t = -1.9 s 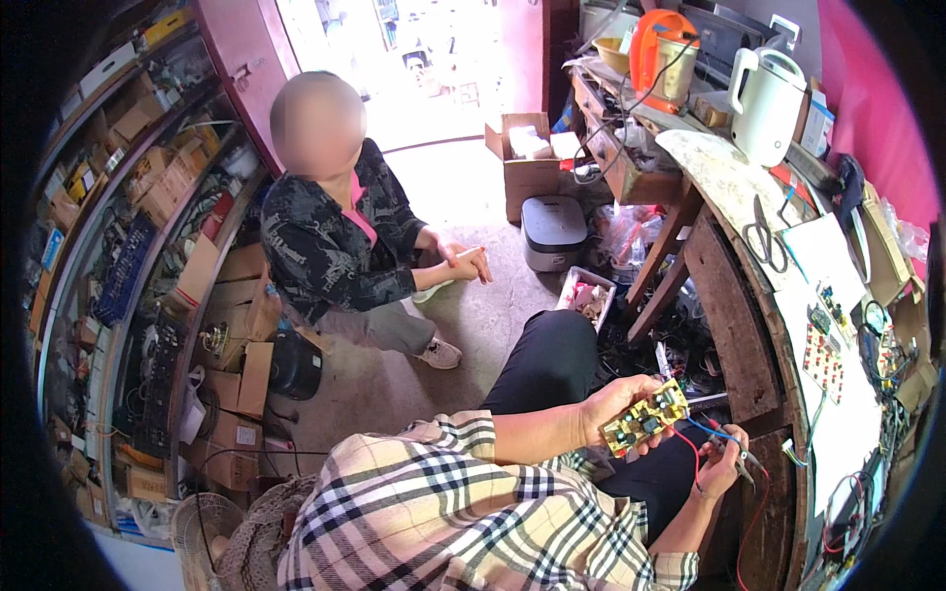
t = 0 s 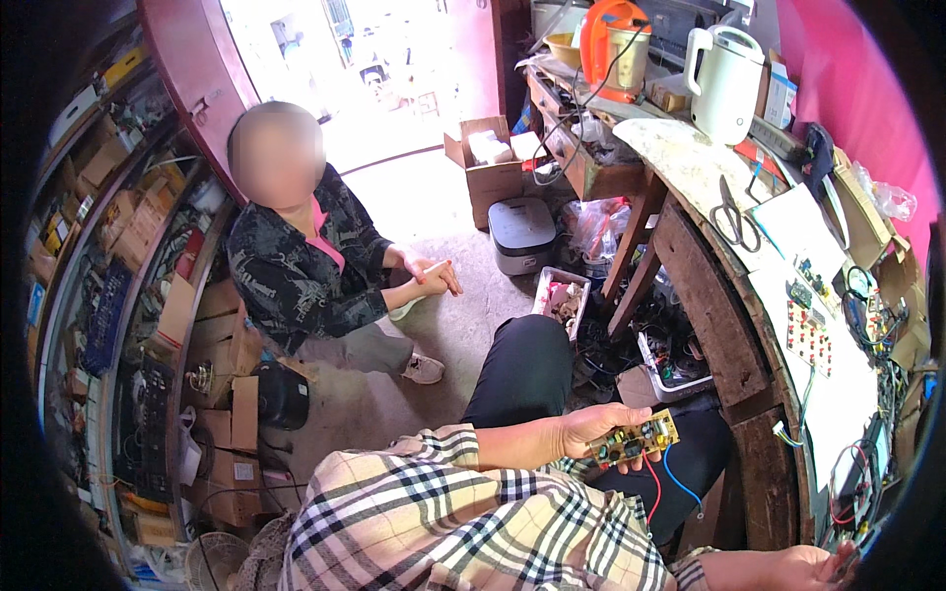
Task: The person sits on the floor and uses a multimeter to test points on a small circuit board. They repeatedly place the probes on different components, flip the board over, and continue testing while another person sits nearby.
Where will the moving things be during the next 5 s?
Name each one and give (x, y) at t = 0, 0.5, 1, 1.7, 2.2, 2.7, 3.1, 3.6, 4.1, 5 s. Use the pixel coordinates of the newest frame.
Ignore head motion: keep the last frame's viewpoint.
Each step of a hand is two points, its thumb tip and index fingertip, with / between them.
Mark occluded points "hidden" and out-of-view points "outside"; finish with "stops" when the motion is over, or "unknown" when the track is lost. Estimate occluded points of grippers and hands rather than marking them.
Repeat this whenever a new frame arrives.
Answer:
yellow circuit board with red and blue wires: (636, 439) (634, 439) (634, 437) (632, 425) (628, 412) (623, 421) (623, 418) (604, 422) stops
pair of red and black multimeter probes: hidden hidden hidden (780, 470) (790, 445) (753, 444) (700, 458) (689, 407) (704, 404) (707, 396)
left hand: (646, 408)/(660, 441) (650, 406)/(661, 440) (651, 403)/(663, 436) (638, 396)/(657, 419) (631, 386)/(652, 405) (629, 393)/(650, 415) (627, 390)/(645, 413) (611, 397)/(624, 422) stops

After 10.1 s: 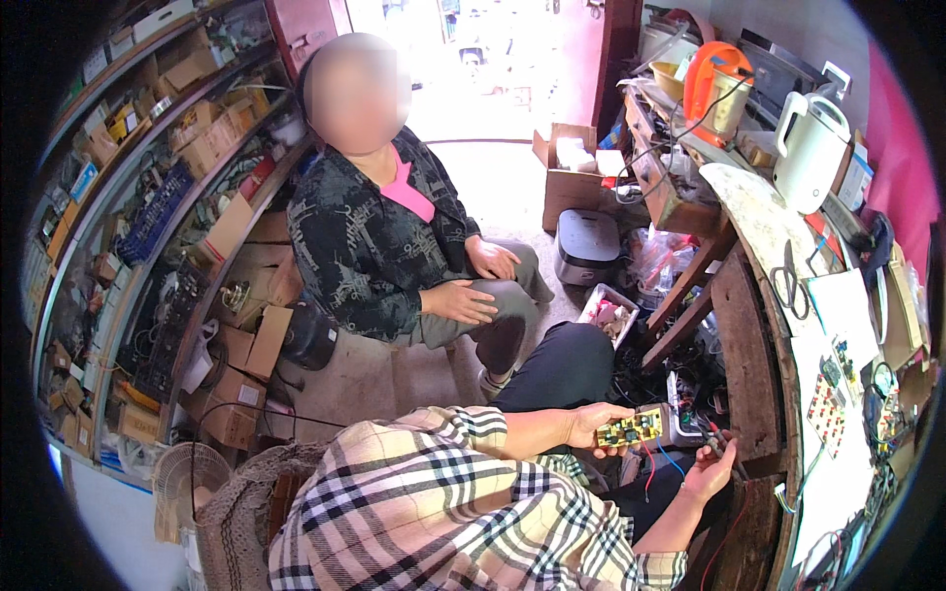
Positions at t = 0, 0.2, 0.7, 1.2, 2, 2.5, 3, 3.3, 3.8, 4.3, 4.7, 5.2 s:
yellow circuit board with red and blue wires: (628, 430) (629, 425) (653, 388) (653, 393) (663, 408) (670, 403) (681, 405) (707, 416) (708, 410) (698, 421) (638, 393) (632, 410)
pair of red and black multimeter probes: (718, 443) (718, 445) (706, 436) (706, 472) (693, 471) (697, 469) (702, 470) (725, 486) (727, 481) (718, 489) (705, 471) (716, 478)
left hand: (634, 409)/(642, 437) (632, 408)/(643, 432) (648, 364)/(670, 403) (649, 370)/(670, 403) (658, 383)/(680, 409) (668, 382)/(686, 404) (680, 384)/(696, 405) (707, 392)/(728, 413) (705, 385)/(727, 412) (693, 394)/(717, 417) (636, 375)/(650, 402) (632, 392)/(643, 418)
right hand: (738, 439)/(727, 430) (738, 439)/(727, 430) (731, 446)/(722, 436) (720, 458)/(703, 450) (699, 452)/(692, 444) (701, 452)/(693, 444) (706, 454)/(700, 448) (734, 471)/(726, 460) (738, 469)/(731, 455) (728, 473)/(717, 463) (716, 455)/(702, 448) (724, 462)/(719, 453)

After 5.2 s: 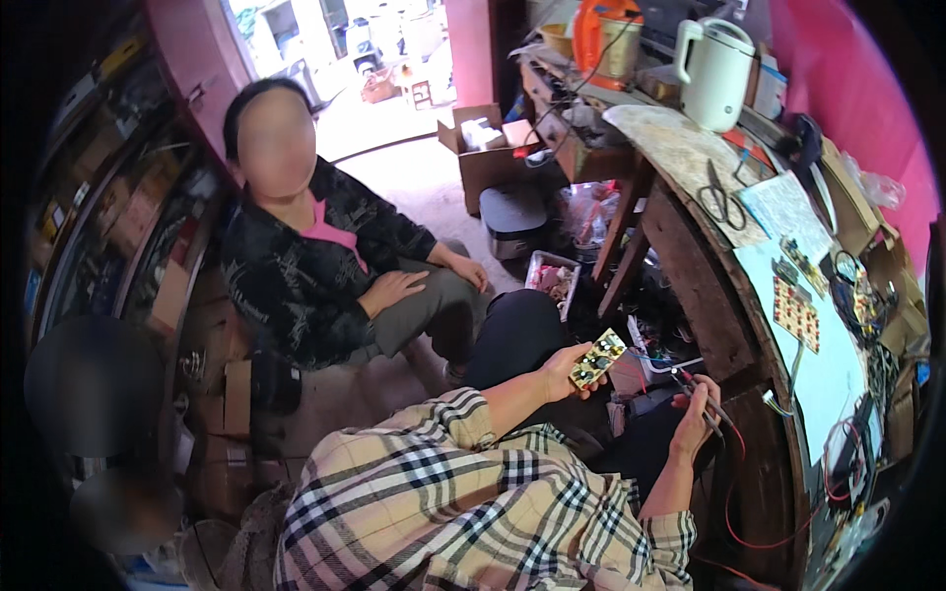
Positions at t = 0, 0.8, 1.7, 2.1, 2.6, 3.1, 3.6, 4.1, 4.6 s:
yellow circuit board with red and blue wires: (597, 361) (593, 353) (626, 355) (630, 359) (631, 362) stops
pair of red and black multimeter probes: (702, 402) (695, 399) (683, 415) (683, 416) (694, 415) (693, 420) (684, 410) (695, 423) (689, 420)
left hand: (590, 343)/(610, 365) (584, 338)/(605, 356) (613, 333)/(644, 354) (616, 335)/(649, 353) (616, 338)/(648, 359) (620, 344)/(648, 368) stops
right hand: (705, 384)/(696, 377) (692, 381)/(687, 372) (683, 395)/(672, 384) (681, 396)/(670, 386) (695, 399)/(684, 385) (689, 399)/(676, 388) (683, 392)/(672, 381) (696, 399)/(682, 391) (688, 397)/(675, 388)

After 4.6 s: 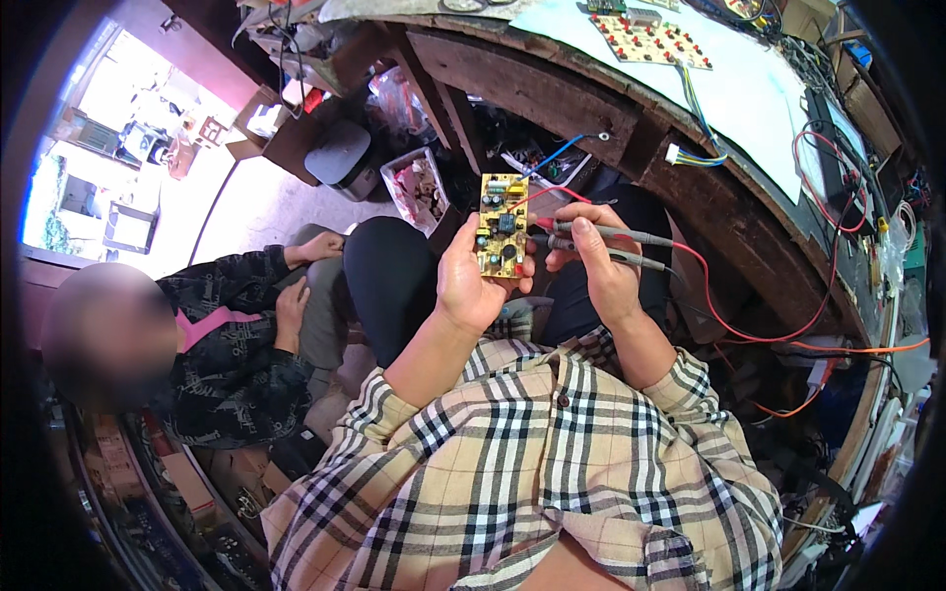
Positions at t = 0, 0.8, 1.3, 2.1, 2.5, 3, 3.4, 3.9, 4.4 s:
yellow circuit board with red and blue wires: (503, 225) (511, 228) (506, 228) (504, 223) (498, 219) (481, 213) (476, 207) (483, 211) (502, 215)
pair of red and black multimeter probes: (605, 242) (605, 248) (605, 247) (591, 275) (600, 270) (590, 261) (589, 252) stops
left hand: (471, 214)/(523, 212) (476, 218)/(524, 221) (471, 218)/(521, 221) (467, 216)/(516, 217) (461, 212)/(513, 207) (453, 206)/(504, 197) (444, 206)/(494, 191) (451, 207)/(505, 194) (465, 210)/(513, 196)
right hand: (582, 219)/(562, 218) (574, 226)/(558, 220) (583, 224)/(562, 223) (551, 254)/(544, 248) (565, 249)/(551, 243) (564, 243)/(553, 232) (577, 234)/(552, 232) (569, 232)/(544, 230) (564, 233)/(539, 233)

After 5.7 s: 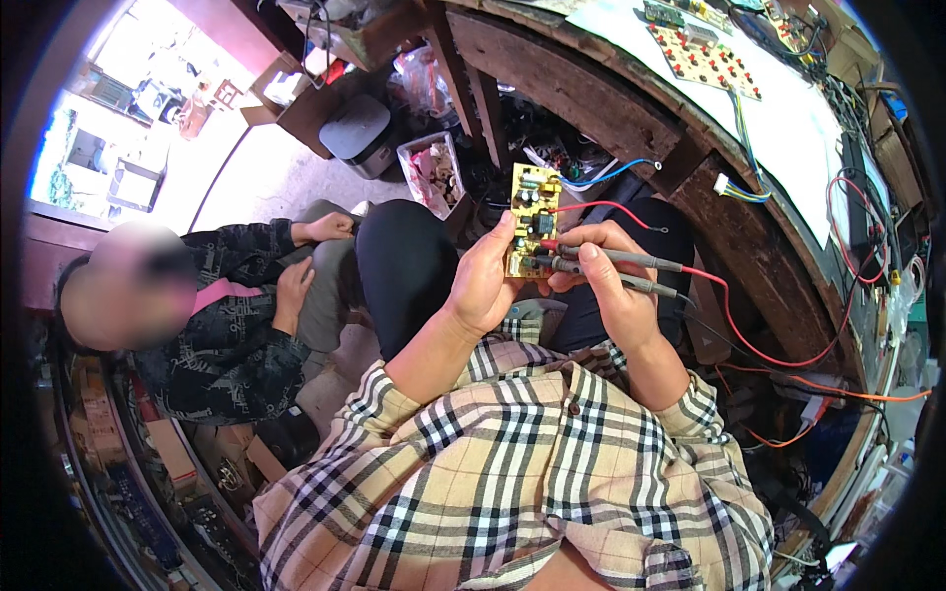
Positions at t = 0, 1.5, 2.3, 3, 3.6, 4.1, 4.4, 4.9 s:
yellow circuit board with red and blue wires: (534, 222) (527, 228) (522, 241) (514, 252) (515, 269) (495, 272) stops
pair of red and black multimeter probes: (612, 267) (628, 272) (630, 261) (662, 225) (634, 228) (624, 219) (624, 225) (617, 214)
left hand: (501, 212)/(545, 212) (497, 216)/(549, 218) (493, 222)/(546, 240) (484, 220)/(538, 249) (492, 231)/(538, 266) (469, 232)/(516, 275) (481, 228)/(525, 270) (476, 231)/(518, 274)
right hand: (587, 246)/(566, 242) (603, 247)/(580, 246) (591, 242)/(585, 230) (651, 203)/(623, 201) (630, 208)/(599, 216) (607, 205)/(579, 222) (612, 209)/(583, 224) (602, 205)/(577, 216)

